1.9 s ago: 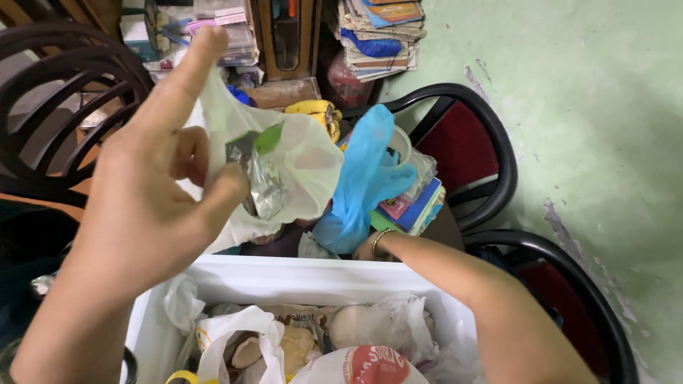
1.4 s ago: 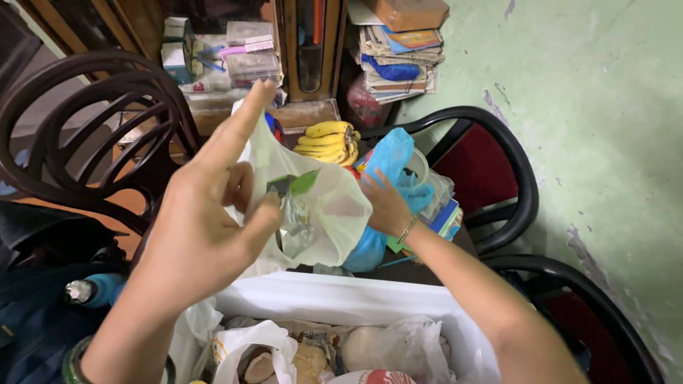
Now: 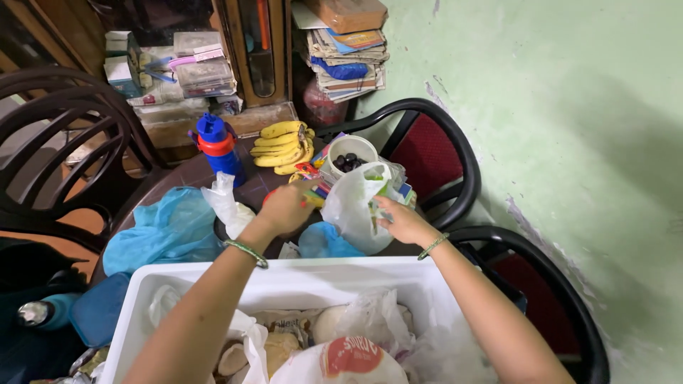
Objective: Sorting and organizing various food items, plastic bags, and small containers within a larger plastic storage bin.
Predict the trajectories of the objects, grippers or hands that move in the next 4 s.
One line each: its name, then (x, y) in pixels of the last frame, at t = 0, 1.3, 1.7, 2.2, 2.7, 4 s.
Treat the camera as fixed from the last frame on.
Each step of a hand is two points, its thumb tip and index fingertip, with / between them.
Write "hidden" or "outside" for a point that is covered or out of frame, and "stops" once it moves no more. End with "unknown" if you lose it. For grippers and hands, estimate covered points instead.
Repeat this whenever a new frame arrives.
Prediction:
white bag with red Anandpur print: (341, 363) outside outside outside outside outside
clear crumpled plastic bag: (443, 354) (469, 367) (469, 375) outside outside outside
left hand: (312, 209)/(319, 183) outside outside outside outside outside
right hand: (377, 222)/(376, 196) outside/(438, 365) (494, 360)/(487, 352) (506, 356)/(481, 346) outside outside

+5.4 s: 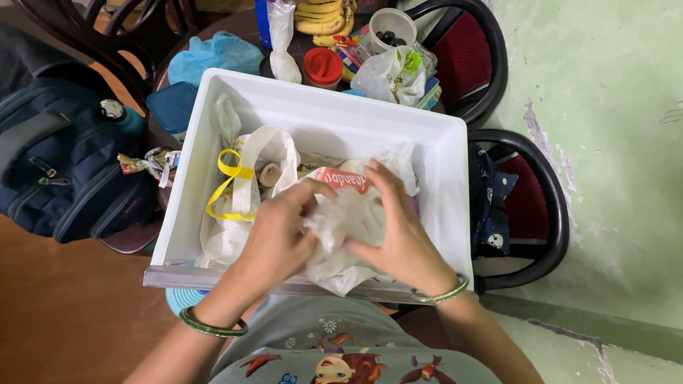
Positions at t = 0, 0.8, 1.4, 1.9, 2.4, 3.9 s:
clear crumpled plastic bag: (341, 226) (331, 187) (339, 192) (339, 192) (346, 183) (347, 175)
hollow dried coconut half: hidden hidden (339, 220) (336, 218) (340, 224) (367, 230)
left hand: (310, 231)/(328, 195) (311, 219)/(314, 186) (312, 258)/(310, 192) (318, 251)/(308, 202) (303, 242)/(308, 193) (337, 248)/(343, 210)
right hand: (341, 242)/(364, 171) (344, 232)/(345, 209) (361, 229)/(356, 200) (362, 212)/(354, 203) (367, 247)/(354, 234) (366, 224)/(365, 201)

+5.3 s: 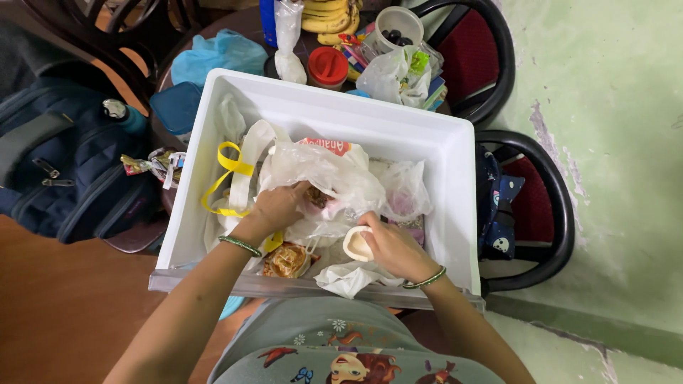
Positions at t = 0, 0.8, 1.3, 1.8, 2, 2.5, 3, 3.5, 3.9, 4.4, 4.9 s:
white bag with red Anandpur print: (329, 153) (329, 153) (329, 153) (329, 153) (329, 153) (293, 170) (319, 184) (328, 170) (436, 129) (455, 210) (459, 213)
clear crumpled plastic bag: (323, 183) (323, 158) (337, 165) (352, 167) (353, 183) (337, 209) (342, 152) (358, 175) (372, 199) (395, 257) (402, 258)
white bag with yellow handles: (245, 187) (245, 187) (245, 187) (245, 187) (245, 187) (245, 187) (250, 194) (230, 202) (267, 168) (361, 184) (379, 175)
hollow dried coconut half: (360, 243) (362, 195) (431, 129) (398, 99) (392, 75) hidden hidden hidden hidden (394, 88) (394, 88)
broken dried coconut piece: hidden hidden hidden hidden hidden hidden hidden hidden (287, 191) (287, 191) (359, 195)
left hand: (300, 216)/(304, 186) (296, 199)/(280, 171) (308, 186)/(299, 184) (329, 186)/(322, 182) (325, 212)/(318, 211) (290, 241)/(289, 233) (251, 185)/(216, 150) (199, 167)/(187, 146) (134, 96)/(146, 63) (337, 173)/(350, 144) (359, 189)/(360, 189)
right hand: (362, 234)/(364, 224) (362, 219)/(359, 185) (419, 146)/(441, 117) (395, 104)/(414, 91) (384, 72)/(392, 58) (291, 188)/(267, 143) (353, 160)/(356, 138) (283, 206)/(275, 198) (390, 174)/(375, 172) (410, 240)/(402, 236) (425, 245)/(408, 233)

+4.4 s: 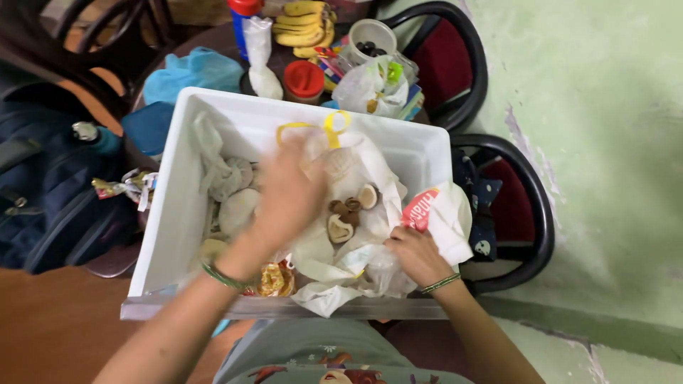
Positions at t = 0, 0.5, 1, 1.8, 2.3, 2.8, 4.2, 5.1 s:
white bag with red Anandpur print: (440, 219) (444, 221) (436, 210) (368, 282) (355, 265) (371, 240) (357, 255) (371, 232)
clear crumpled plastic bag: (384, 269) (390, 270) (408, 279) (371, 226) (366, 198) hidden (356, 189) (374, 177)
white bag with yellow handles: (344, 203) (351, 183) stops
broken dried coconut piece: (340, 228) (348, 207) (347, 194) (322, 157) (335, 188) (324, 191) (369, 188) (409, 171)
left hand: (320, 192)/(331, 163) (345, 203)/(346, 202) (335, 189)/(345, 185) (312, 148)/(324, 159) (334, 186)/(344, 192) (312, 176)/(330, 173) (327, 184)/(341, 193) (345, 206)/(339, 180)
right hand: (398, 251)/(391, 247) (413, 255)/(395, 244) (412, 252)/(407, 244) (343, 246)/(337, 211) (343, 218)/(357, 192) (376, 204)/(381, 199) (362, 204)/(375, 169) (412, 178)/(411, 160)

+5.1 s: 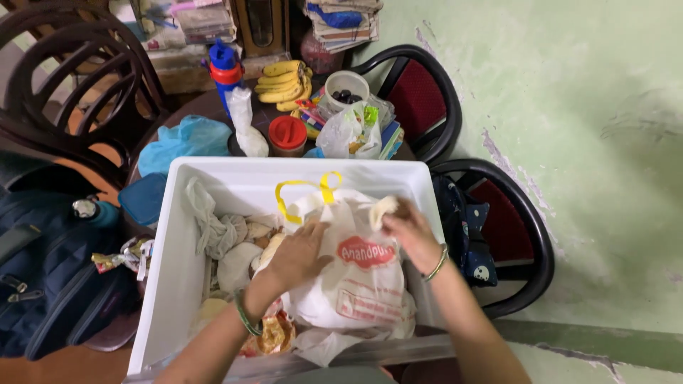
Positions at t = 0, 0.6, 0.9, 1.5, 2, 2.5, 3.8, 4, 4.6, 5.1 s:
white bag with red Anandpur print: (357, 275) (356, 240) (356, 240) (346, 313) (345, 323) (344, 299) (344, 272) (338, 265) stops
clear crumpled plastic bag: (347, 219) (347, 219) (347, 219) (342, 236) hidden hidden hidden hidden hidden hidden
broken dried coconut piece: (386, 211) (358, 146) (343, 150) (356, 146) stops
left hand: (327, 254)/(319, 228) (353, 156)/(354, 151) (344, 156)/(337, 149) (343, 282)/(344, 265) (343, 299)/(337, 253) (327, 277)/(325, 277) (330, 227)/(325, 222) (329, 225)/(327, 220) (330, 224)/(325, 217) (321, 223)/(312, 216)
right hand: (389, 218)/(388, 199) (353, 153)/(367, 142) (350, 150)/(354, 144) (348, 286)/(350, 285) (346, 289)/(341, 280) (349, 242)/(348, 216) (348, 238)/(345, 236) (354, 238)/(354, 232) (352, 232)/(345, 224) (374, 217)/(367, 217)

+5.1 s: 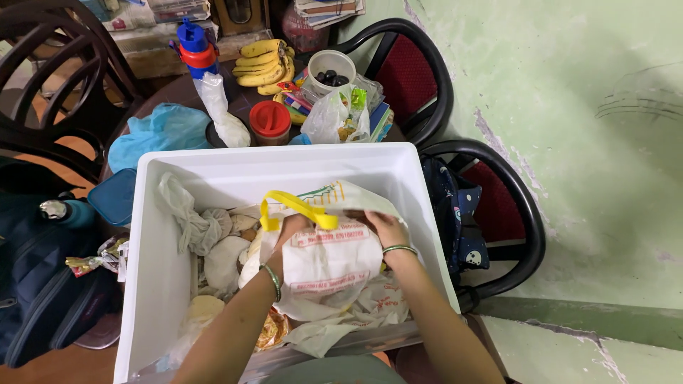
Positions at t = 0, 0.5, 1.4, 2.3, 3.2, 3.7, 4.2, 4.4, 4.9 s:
white bag with red Anandpur print: (329, 256) (327, 264) (320, 251) (317, 257) (320, 251) (319, 251) (321, 255) (319, 245) (328, 270)
small round dried coconut cup: hidden hidden hidden hidden hidden hidden (332, 237) (351, 226) (350, 226)
left hand: (312, 217)/(303, 211) (314, 229)/(294, 218) (304, 218)/(300, 215) (298, 219)/(306, 220) (294, 217)/(298, 217) (297, 209)/(298, 218) (309, 211)/(301, 222) (292, 217)/(290, 213) (316, 238)/(314, 206)
right hand: (366, 211)/(359, 211) (341, 233)/(343, 224) (341, 248)/(347, 235) (323, 254)/(322, 240) (335, 234)/(330, 232) (328, 240)/(324, 214) (320, 253)/(325, 224) (333, 243)/(349, 208) (343, 242)/(361, 206)

